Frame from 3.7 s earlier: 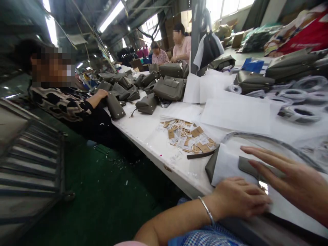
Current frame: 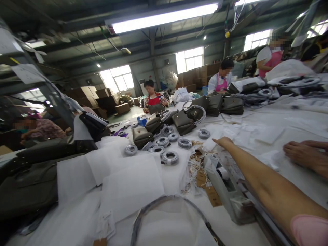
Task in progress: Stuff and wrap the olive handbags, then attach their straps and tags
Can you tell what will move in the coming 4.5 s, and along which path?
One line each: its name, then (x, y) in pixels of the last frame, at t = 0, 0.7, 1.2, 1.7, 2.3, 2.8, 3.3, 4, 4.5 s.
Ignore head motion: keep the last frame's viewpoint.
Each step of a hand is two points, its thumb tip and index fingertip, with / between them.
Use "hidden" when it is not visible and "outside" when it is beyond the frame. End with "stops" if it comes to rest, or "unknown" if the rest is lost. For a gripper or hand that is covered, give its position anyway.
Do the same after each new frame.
folded white foam strip: (211, 143) (208, 130) outside outside outside outside outside stops
right hand: (215, 139)/(218, 140) (208, 128)/(210, 127) outside outside outside outside unknown

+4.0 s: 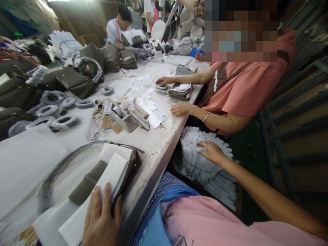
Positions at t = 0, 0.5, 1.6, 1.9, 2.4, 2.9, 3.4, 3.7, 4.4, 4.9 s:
olive handbag with white foam sheet: (92, 193) (92, 193) (92, 193) (92, 193) (92, 193) (94, 197) (89, 201) (88, 199) (91, 197) (91, 197)
folded white foam strip: (95, 197) (95, 197) (95, 197) (95, 197) (95, 197) (95, 198) (87, 210) (87, 208) (90, 205) (90, 205)
white foam roll: (201, 149) (190, 152) hidden hidden (132, 159) (134, 162) (128, 165) (129, 165) hidden hidden
clear plastic strip: hidden hidden hidden hidden hidden hidden hidden hidden (154, 121) (155, 143)
left hand: (119, 200)/(107, 185) (113, 208)/(113, 186) (100, 214)/(104, 188) (104, 209)/(107, 185) (115, 195)/(113, 179) (111, 202)/(109, 185) (114, 203)/(102, 192) (106, 205)/(101, 191) (103, 204)/(105, 187) (104, 205)/(104, 188)
right hand: (199, 150)/(197, 146) (190, 146)/(182, 140) (128, 188)/(108, 198) (127, 171)/(110, 179) (142, 163)/(135, 158) (131, 171)/(127, 165) (120, 179)/(118, 166) (130, 174)/(126, 171) (152, 119)/(152, 123) (159, 152)/(160, 153)

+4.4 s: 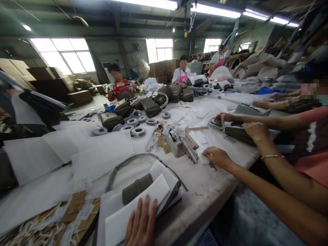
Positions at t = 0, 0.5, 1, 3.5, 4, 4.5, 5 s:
olive handbag with white foam sheet: (138, 202) (138, 202) (138, 202) hidden (134, 190) (141, 199) (139, 210)
folded white foam strip: (137, 208) (137, 208) (137, 208) hidden (118, 190) (137, 204) (139, 218)
clear plastic strip: (205, 156) (205, 182) (204, 187) hidden hidden hidden (144, 173)
right hand: (203, 153)/(202, 156) (209, 197)/(209, 198) (203, 159)/(204, 154) (139, 169)/(138, 172) (156, 176)/(149, 166) (174, 218)/(168, 219) (147, 169)/(136, 167)

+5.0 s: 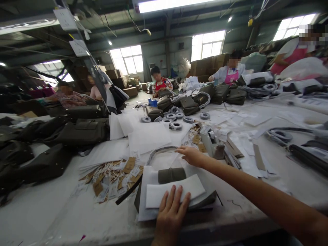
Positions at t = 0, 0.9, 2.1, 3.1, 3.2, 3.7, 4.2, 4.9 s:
olive handbag with white foam sheet: (173, 187) (171, 179) stops
folded white foam strip: (174, 191) (172, 180) stops
clear plastic strip: (180, 161) (190, 168) (204, 192) (204, 199) (203, 198) (200, 189) stops
left hand: (183, 206)/(190, 193) (180, 192)/(186, 180) (198, 198)/(199, 180) (194, 193)/(197, 180) (193, 193)/(197, 180) (193, 193)/(197, 179) stops
right hand: (183, 158)/(174, 153) (197, 175)/(189, 174) (224, 204)/(214, 196) (220, 227)/(217, 230) (218, 227)/(216, 230) (210, 190)/(202, 186) (206, 199)/(201, 199) (222, 224)/(209, 207)

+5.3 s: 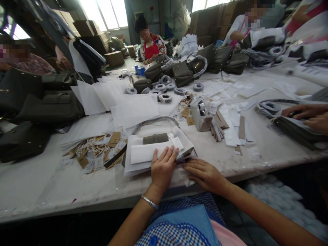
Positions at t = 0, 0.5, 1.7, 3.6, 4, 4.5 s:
clear plastic strip: (182, 157) (181, 157) (182, 158) (178, 149) stops
right hand: (191, 177)/(184, 169) (192, 172)/(183, 170) (191, 167)/(183, 169) (202, 100)/(202, 103) (213, 115)/(214, 119) (209, 125)/(212, 129)

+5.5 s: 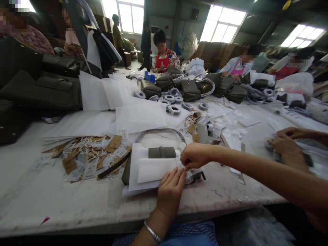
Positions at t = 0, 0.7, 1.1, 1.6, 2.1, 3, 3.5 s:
olive handbag with white foam sheet: (160, 166) (160, 166) (160, 166) (160, 166) (160, 166) (162, 166) (170, 158)
folded white foam strip: (160, 169) (160, 169) (160, 169) (160, 169) (160, 169) (162, 169) (173, 157)
clear plastic strip: (188, 174) (189, 170) (188, 170) (188, 171) (188, 172) (186, 171) (194, 158)
left hand: (182, 179)/(187, 173) (183, 181)/(187, 178) (184, 181)/(187, 177) (185, 181)/(188, 177) (185, 182)/(188, 178) (184, 185)/(189, 181) (154, 181)/(165, 168)
right hand: (188, 169)/(188, 168) (185, 167)/(184, 164) (181, 166)/(180, 159) (177, 159)/(177, 154) (177, 160)/(174, 149) (186, 180)/(180, 167) (198, 173)/(194, 167)

